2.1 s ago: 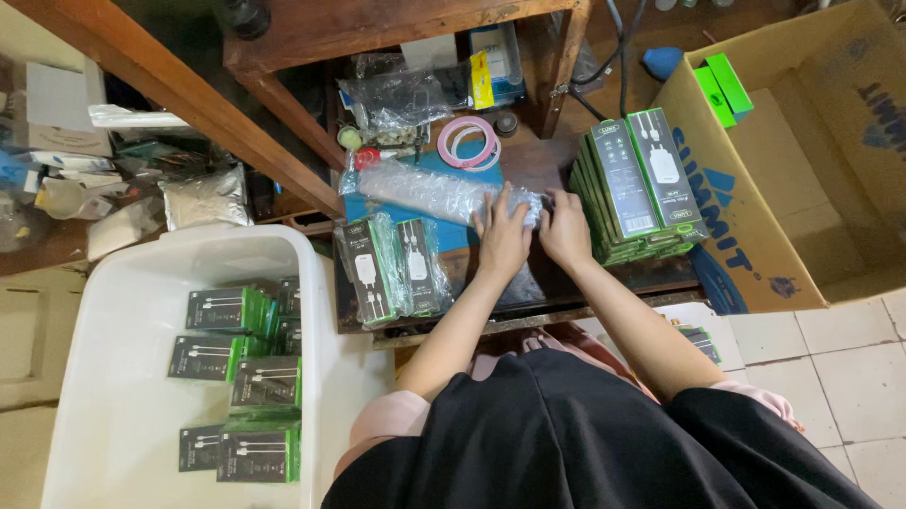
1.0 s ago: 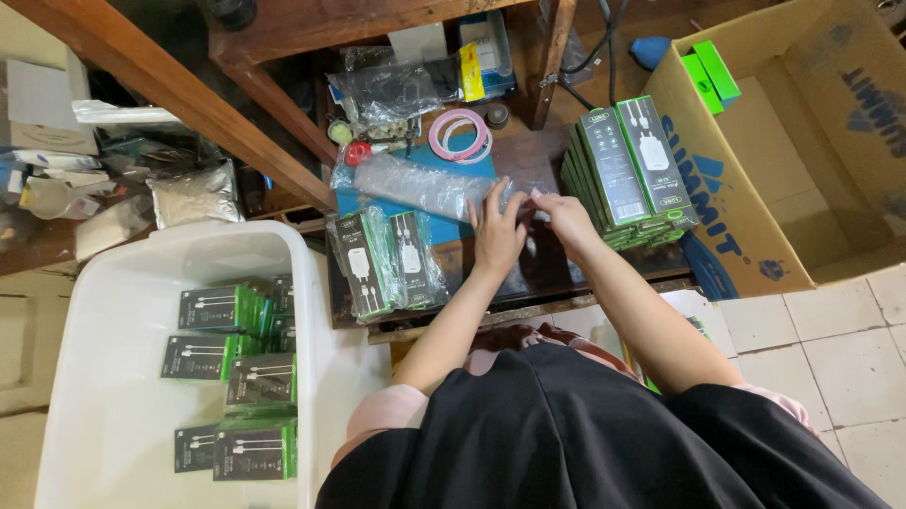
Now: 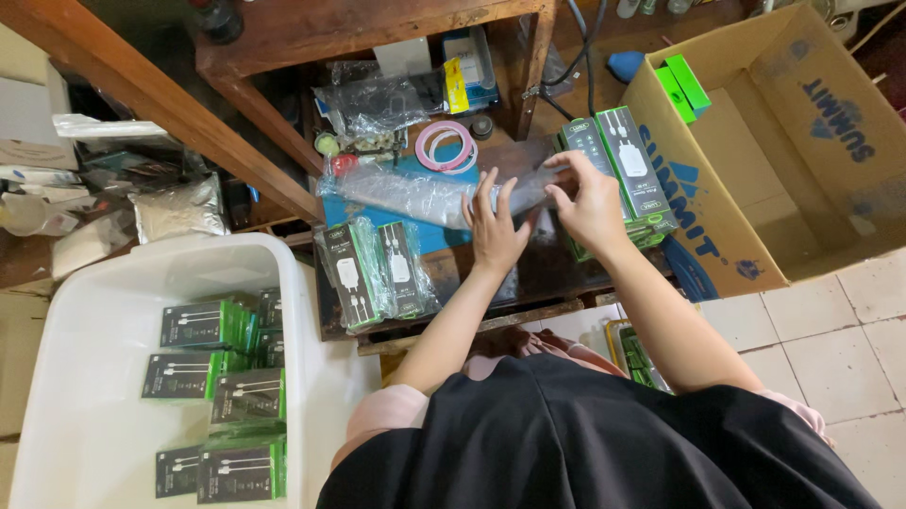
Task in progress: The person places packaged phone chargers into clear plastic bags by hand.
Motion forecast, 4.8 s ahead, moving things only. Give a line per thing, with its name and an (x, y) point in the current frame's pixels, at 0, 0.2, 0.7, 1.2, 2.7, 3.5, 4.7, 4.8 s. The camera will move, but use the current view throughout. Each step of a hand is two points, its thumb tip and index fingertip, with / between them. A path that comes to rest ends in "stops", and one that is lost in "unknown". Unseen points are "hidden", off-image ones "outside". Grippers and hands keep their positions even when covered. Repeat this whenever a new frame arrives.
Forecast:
clear plastic bag: (527, 192) (528, 190) (549, 187) (553, 183) (595, 120) (777, 75) (514, 221) (515, 213)
bundle of clear plastic bags: (413, 195) (415, 196) (422, 191) (426, 189) (427, 168) (420, 169) (397, 180) (397, 180)
left hand: (531, 216)/(512, 183) (525, 216)/(526, 193) (509, 213)/(515, 201) (530, 208)/(530, 192) (580, 186)/(600, 131) (551, 149)/(559, 90) (515, 188)/(507, 167) (514, 183)/(506, 166)
right hand: (546, 188)/(552, 164) (538, 196)/(560, 171) (572, 184)/(583, 159) (575, 181)/(592, 155) (608, 136)/(614, 133) outside (515, 300)/(521, 285) (516, 286)/(523, 263)

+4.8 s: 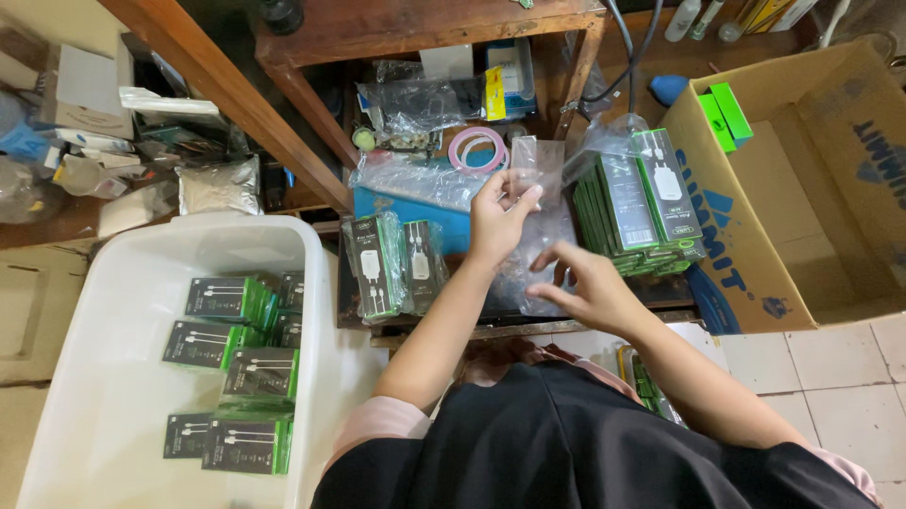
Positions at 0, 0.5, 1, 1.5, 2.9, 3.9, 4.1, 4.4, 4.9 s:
black and green charger box: (665, 182) (665, 182) (675, 159) (747, 127) (618, 170) (519, 215) (505, 239) (521, 195) (506, 254)
clear plastic bag: (537, 219) (559, 231) (571, 239) (564, 221) (501, 255) (510, 270) (499, 272) (510, 219) (503, 251)
left hand: (539, 190)/(533, 173) (576, 225)/(555, 199) (586, 189)/(583, 182) (586, 184)/(576, 176) (527, 232)/(519, 203) (521, 233)/(510, 163) (517, 209)/(500, 148) (520, 270)/(515, 226) (520, 246)/(519, 220)
right hand: (530, 289)/(540, 268) (603, 187)/(602, 183) (654, 182)/(692, 153) (720, 169)/(777, 110) (648, 173)/(636, 130) (529, 164)/(548, 121) (517, 221)/(516, 170) (535, 165)/(553, 115) (512, 204)/(519, 196)

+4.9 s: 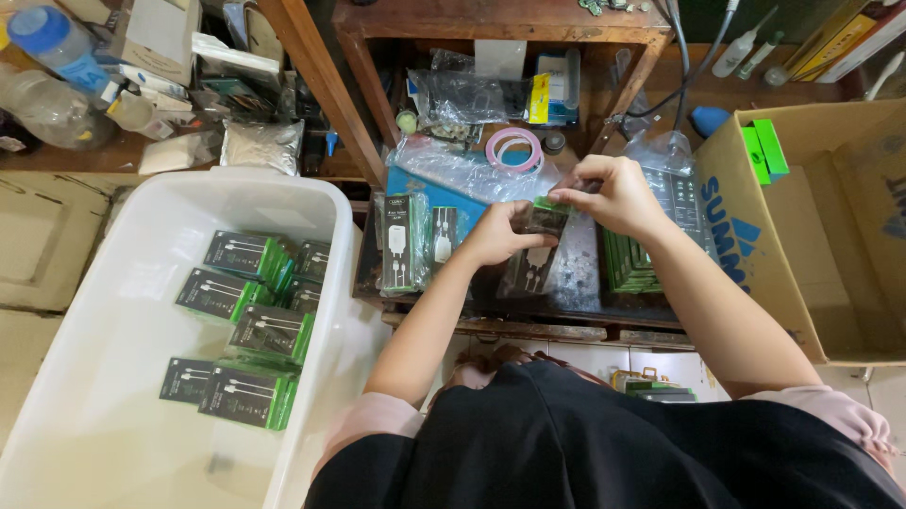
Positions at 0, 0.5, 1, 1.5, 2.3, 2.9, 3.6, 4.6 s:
black and green charger box: (537, 247) (543, 234) (536, 235) (542, 245) (547, 256) (450, 251) (451, 231) (451, 231)
clear plastic bag: (537, 243) (550, 220) (546, 211) (549, 214) (538, 246) (450, 251) (451, 231) (451, 231)
left hand: (549, 245)/(552, 220) (552, 254)/(550, 232) (543, 255)/(534, 233) (533, 199)/(537, 208) (516, 220)/(514, 210) (422, 247)/(414, 240) (553, 227)/(552, 224) (696, 134)/(688, 133)
right hand: (553, 199)/(561, 193) (553, 188)/(553, 177) (566, 246)/(572, 184) (577, 196)/(573, 198) (539, 262)/(544, 249) (446, 230)/(456, 255) (596, 217)/(606, 234) (712, 240)/(740, 214)

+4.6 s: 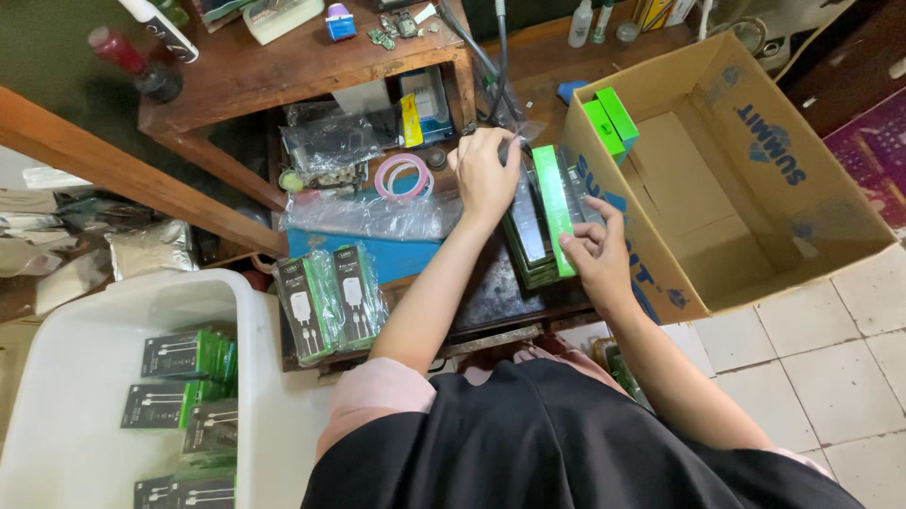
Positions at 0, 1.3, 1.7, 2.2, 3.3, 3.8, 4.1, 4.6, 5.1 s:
black and green charger box: (558, 209) (626, 132) (793, 134) (737, 124) (454, 228) (404, 239) (469, 187) (541, 150) (564, 124)
clear plastic bag: (521, 141) (555, 141) (643, 88) (596, 121) (400, 243) (360, 250) (382, 233) (424, 258) (428, 276)
left hand: (519, 141)/(512, 141) (538, 157)/(533, 150) (519, 162)/(515, 149) (557, 204)/(539, 192) (372, 196)/(381, 185) (343, 220)/(328, 194) (345, 217)/(349, 213) (396, 222)/(409, 217) (420, 209)/(450, 207)
right hand: (565, 239)/(586, 203) (598, 182)/(588, 128) (763, 158)/(786, 46) (704, 173)/(719, 63) (472, 295)/(437, 240) (394, 300)/(373, 231) (475, 196)/(449, 198) (517, 181)/(550, 133) (538, 164)/(605, 83)

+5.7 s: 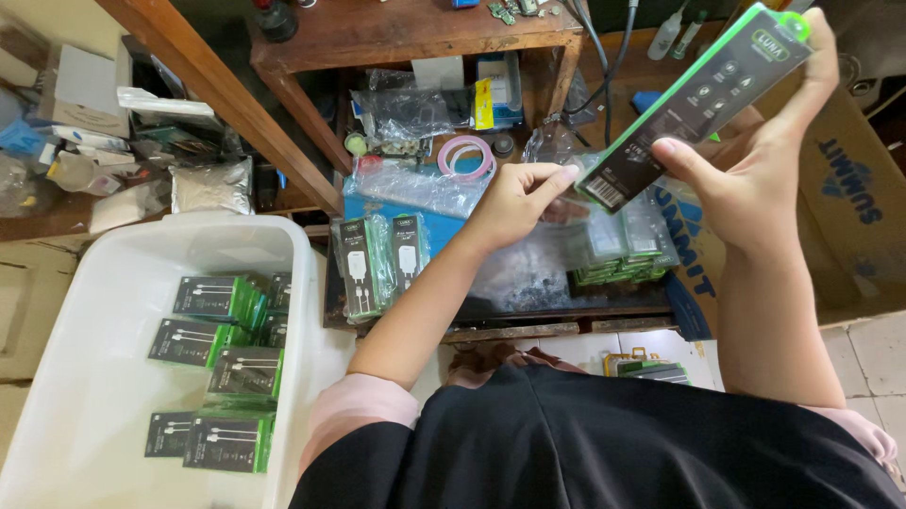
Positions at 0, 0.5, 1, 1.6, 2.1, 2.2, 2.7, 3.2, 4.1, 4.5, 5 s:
black and green charger box: (694, 110) (640, 122) (529, 193) (511, 199) (489, 265) (487, 264) (485, 251) (489, 234) (486, 263) (513, 269) (493, 269)
clear plastic bag: (545, 240) (535, 245) (497, 265) (497, 260) (490, 266) (490, 264) (485, 233) (483, 209) (494, 214) (499, 233) (491, 251)
left hand: (572, 174)/(586, 185) (565, 210)/(564, 180) (536, 197)/(526, 173) (499, 259)/(503, 234) (502, 254)/(501, 225) (497, 254)/(497, 225) (507, 246)/(478, 203) (517, 230)/(495, 205) (492, 235)/(487, 219) (466, 222)/(471, 227) (500, 284)/(499, 249)
right hand: (666, 149)/(809, 55) (620, 136)/(724, 50) (543, 181)/(575, 127) (528, 187)/(540, 125) (499, 199)/(510, 198) (494, 194)/(504, 189) (487, 180)/(503, 176) (508, 185)/(518, 169) (521, 206)/(507, 214) (512, 238)/(527, 187) (501, 222)/(490, 216)

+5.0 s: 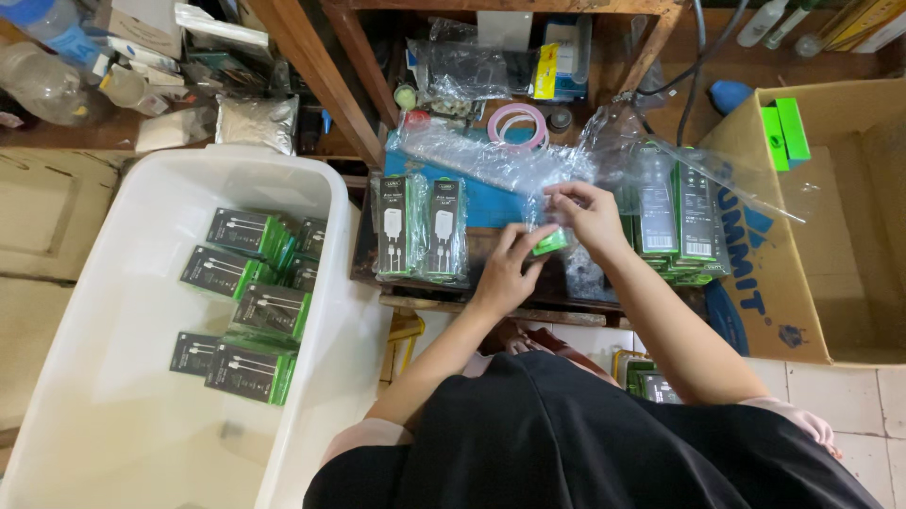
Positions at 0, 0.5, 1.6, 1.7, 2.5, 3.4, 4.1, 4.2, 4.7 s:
black and green charger box: (545, 245) (513, 242) (438, 216) (442, 210) (465, 221) stops
black and green charger box: (697, 209) (697, 209) (697, 209) (697, 209) (753, 209) (741, 173) (650, 178) (633, 192) (747, 137)
clear plastic bag: (546, 226) (512, 239) (439, 213) (444, 208) (468, 222) stops
clear plastic bag: hidden hidden hidden hidden (734, 156) (712, 65) (565, 183) (564, 207) (547, 218)
left hand: (545, 261)/(552, 226) (517, 247)/(485, 229) (471, 258)/(462, 233) (479, 254)/(470, 228) (779, 236)/(793, 217) (690, 74)/(678, 23) (488, 146)/(532, 150) (529, 160)/(560, 148) (587, 156)/(582, 153)
right hand: (557, 198)/(546, 189) (522, 266)/(527, 246) (472, 240)/(475, 229) (479, 238)/(480, 226) (721, 208)/(746, 182) (715, 226)/(725, 157) (645, 228)/(647, 174) (635, 235)/(634, 186) (742, 132)/(716, 124)

